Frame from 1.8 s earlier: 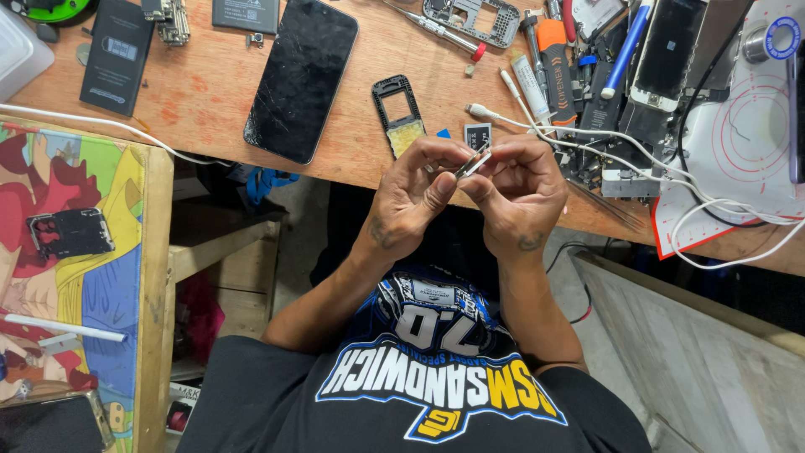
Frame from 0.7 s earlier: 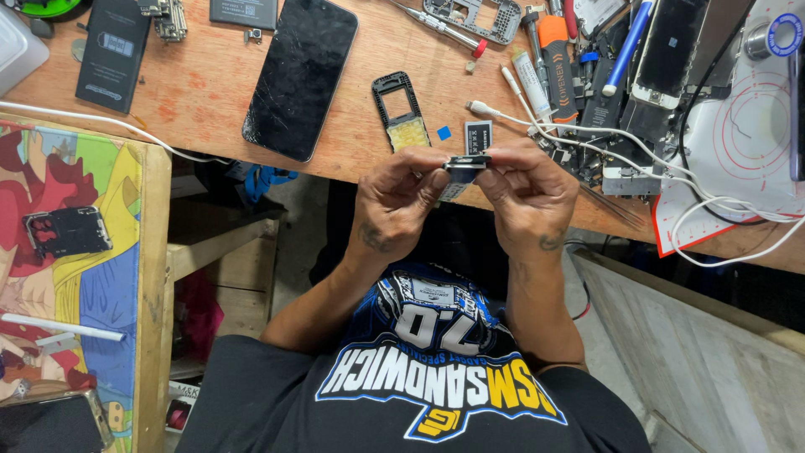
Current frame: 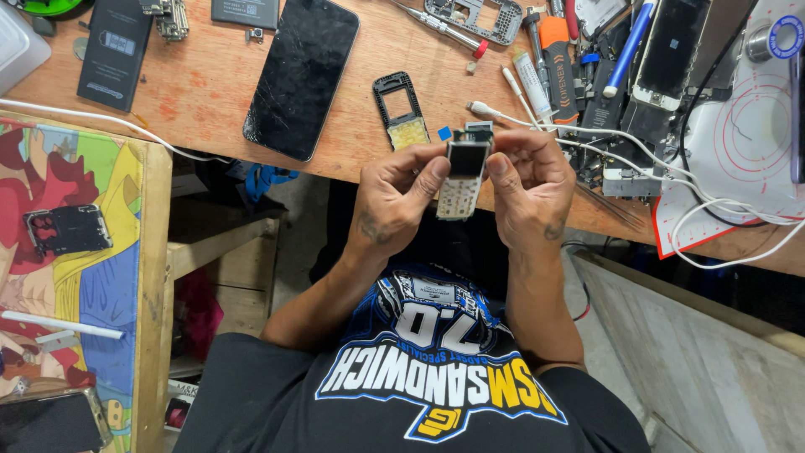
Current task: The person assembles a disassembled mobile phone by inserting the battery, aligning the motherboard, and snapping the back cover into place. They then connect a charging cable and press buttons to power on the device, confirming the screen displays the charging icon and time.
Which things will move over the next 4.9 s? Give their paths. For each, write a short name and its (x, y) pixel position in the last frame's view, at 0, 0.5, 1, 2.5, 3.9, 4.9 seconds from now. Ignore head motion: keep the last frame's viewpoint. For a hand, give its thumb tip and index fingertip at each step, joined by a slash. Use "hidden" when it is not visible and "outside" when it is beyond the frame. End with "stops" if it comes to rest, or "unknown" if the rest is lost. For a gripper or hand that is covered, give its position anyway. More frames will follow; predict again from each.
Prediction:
phone motherboard with small screen and keypad contacts: (463, 176) (442, 145) (382, 124) (442, 129) (437, 127) (523, 87)
left hand: (444, 166)/(461, 148) (422, 139)/(427, 116) (370, 130)/(376, 118) (435, 145)/(435, 121) (431, 141)/(430, 119) (538, 95)/(529, 98)
right hand: (495, 158)/(500, 135) (449, 184)/(459, 143) (489, 154)/(495, 133) outside outside (568, 81)/(576, 70)

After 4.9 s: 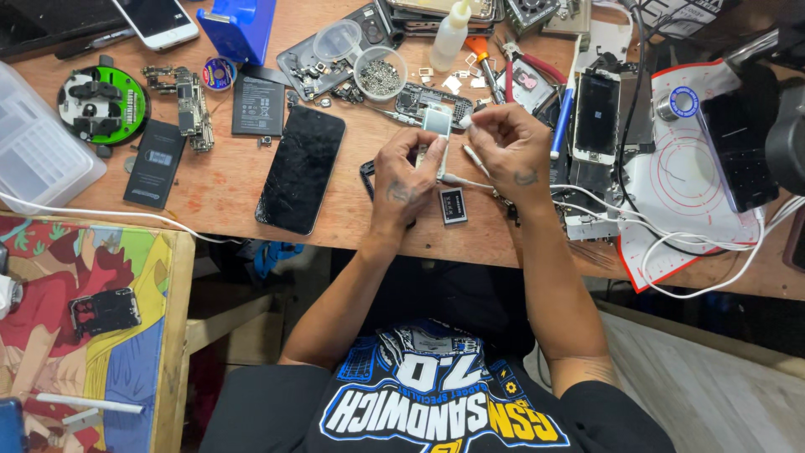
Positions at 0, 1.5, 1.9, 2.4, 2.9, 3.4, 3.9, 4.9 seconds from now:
phone motherboard with small screen and keypad contacts: (433, 136) (407, 147) (408, 150) (406, 153) (402, 148) (400, 149) stops
small beige cotton wad: (465, 121) (416, 139) (421, 136) (421, 133) hidden hidden hidden hidden
left hand: (443, 139)/(441, 143) (411, 156)/(403, 127) (409, 157)/(402, 129) (407, 157)/(403, 129) (398, 151)/(396, 125) stops
right hand: (470, 128)/(474, 120) (422, 134)/(426, 133) (427, 132)/(430, 131) (425, 136)/(428, 130) (417, 162)/(410, 135) (411, 189)/(405, 140) stops

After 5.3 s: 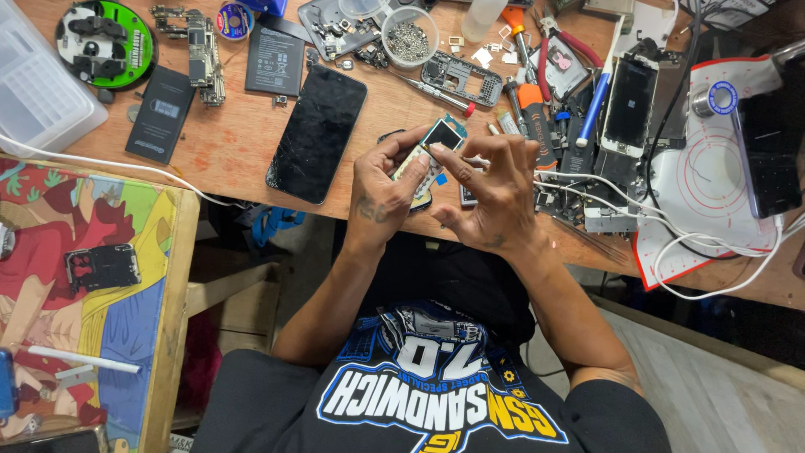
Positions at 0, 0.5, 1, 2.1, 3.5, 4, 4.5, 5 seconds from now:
right hand: (436, 205)/(441, 140) (428, 205)/(435, 139) (426, 205)/(435, 139) (431, 202)/(434, 139) (449, 211)/(454, 149) (435, 223)/(439, 156) (431, 219)/(437, 149) (423, 218)/(433, 153)

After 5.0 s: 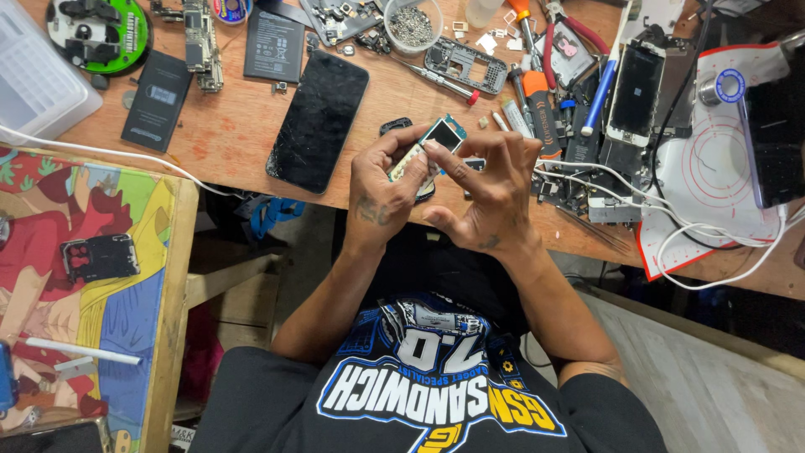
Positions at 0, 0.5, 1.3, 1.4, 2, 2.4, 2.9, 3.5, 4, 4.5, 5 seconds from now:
phone motherboard with small screen and keypad contacts: (430, 150) (427, 151) (424, 153) (422, 157) (423, 164) (417, 156) (367, 142) (447, 136) (458, 134) (481, 125) (471, 128)
black phone front housing with yellowish keypad: (396, 127) (396, 127) (396, 127) (396, 127) (396, 127) (396, 127) (396, 127) (396, 127) (409, 168) (416, 160) (428, 171)
left hand: (425, 154)/(431, 129) (422, 155)/(427, 127) (420, 157)/(424, 128) (421, 158)/(425, 131) (423, 160)/(427, 134) (416, 159)/(420, 130) (369, 147)/(355, 115) (393, 174)/(381, 144) (413, 173)/(375, 133) (404, 167)/(386, 129) (423, 179)/(399, 120)
right hand: (426, 209)/(436, 140) (441, 216)/(447, 149) (431, 210)/(440, 143) (429, 198)/(442, 134) (421, 201)/(432, 137) (490, 150)/(490, 112) (445, 163)/(454, 150) (446, 168)/(446, 163) (461, 157)/(452, 148) (499, 153)/(485, 130) (504, 154)/(481, 121)

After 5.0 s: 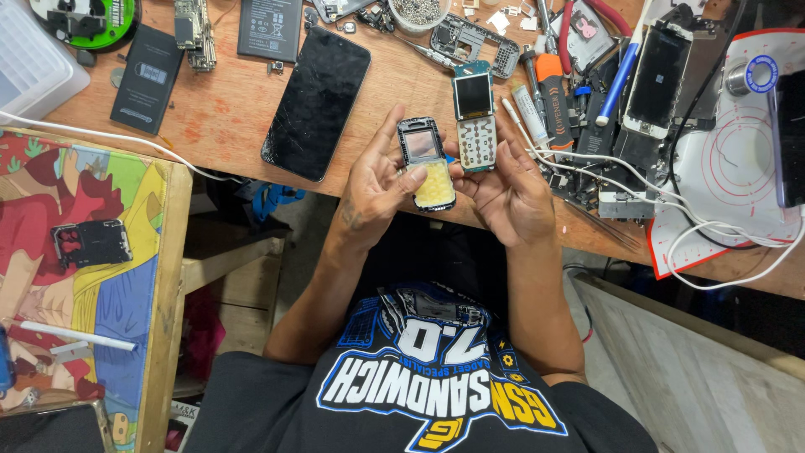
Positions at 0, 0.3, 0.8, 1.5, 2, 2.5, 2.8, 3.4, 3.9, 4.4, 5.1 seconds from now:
phone motherboard with small screen and keypad contacts: (475, 116) (475, 114) (479, 115) (430, 152) (423, 154) (426, 161) (428, 164) (435, 178) (438, 189) (439, 191) (438, 174)
black phone front housing with yellowish keypad: (426, 164) (426, 159) (430, 167) (401, 147) (398, 149) (421, 162) (423, 164) (431, 177) (435, 188) (436, 190) (435, 173)
left hand: (422, 169)/(400, 105) (407, 150)/(400, 96) (428, 184)/(415, 105) (428, 194)/(417, 110) (426, 192)/(418, 108) (423, 171)/(422, 118) (414, 160)/(425, 126) (418, 167)/(430, 149) (425, 171)/(434, 174) (431, 170)/(437, 178) (423, 161)/(431, 172)
right hand: (509, 144)/(486, 109) (506, 143)/(487, 109) (506, 144)/(481, 110) (444, 197)/(455, 163) (439, 202)/(448, 167) (443, 203)/(451, 171) (445, 203)/(450, 175) (454, 192)/(474, 164) (460, 184)/(460, 172) (451, 177)/(451, 174) (461, 179)/(456, 164)

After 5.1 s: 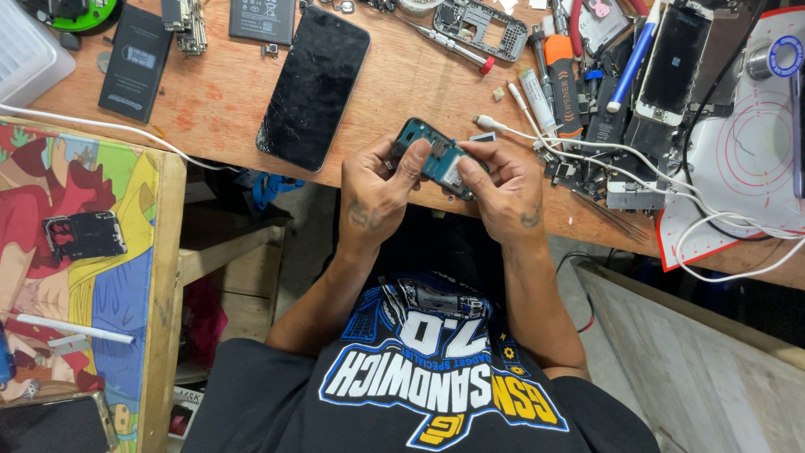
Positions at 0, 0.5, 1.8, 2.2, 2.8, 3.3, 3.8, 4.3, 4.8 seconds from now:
phone motherboard with small screen and keypad contacts: (439, 159) (444, 148) (453, 177) (455, 175) (459, 175) (462, 170) (467, 176) (462, 180) (460, 180)
black phone front housing with yellowish keypad: (436, 159) (441, 149) (450, 179) (453, 178) (456, 177) (459, 173) (464, 178) (459, 182) (458, 182)
left hand: (424, 146)/(431, 157) (420, 146)/(429, 149) (457, 184)/(458, 180) (458, 185)/(459, 177) (461, 183)/(459, 177) (464, 185)/(459, 172) (468, 189)/(468, 175) (470, 172)/(468, 144) (466, 173)/(464, 143)
right hand: (463, 164)/(458, 148) (456, 168)/(461, 141) (487, 163)/(500, 145) (487, 161)/(494, 146) (489, 159)/(499, 145) (492, 152)/(502, 139) (505, 158)/(509, 141) (496, 156)/(495, 146) (494, 155)/(493, 145)

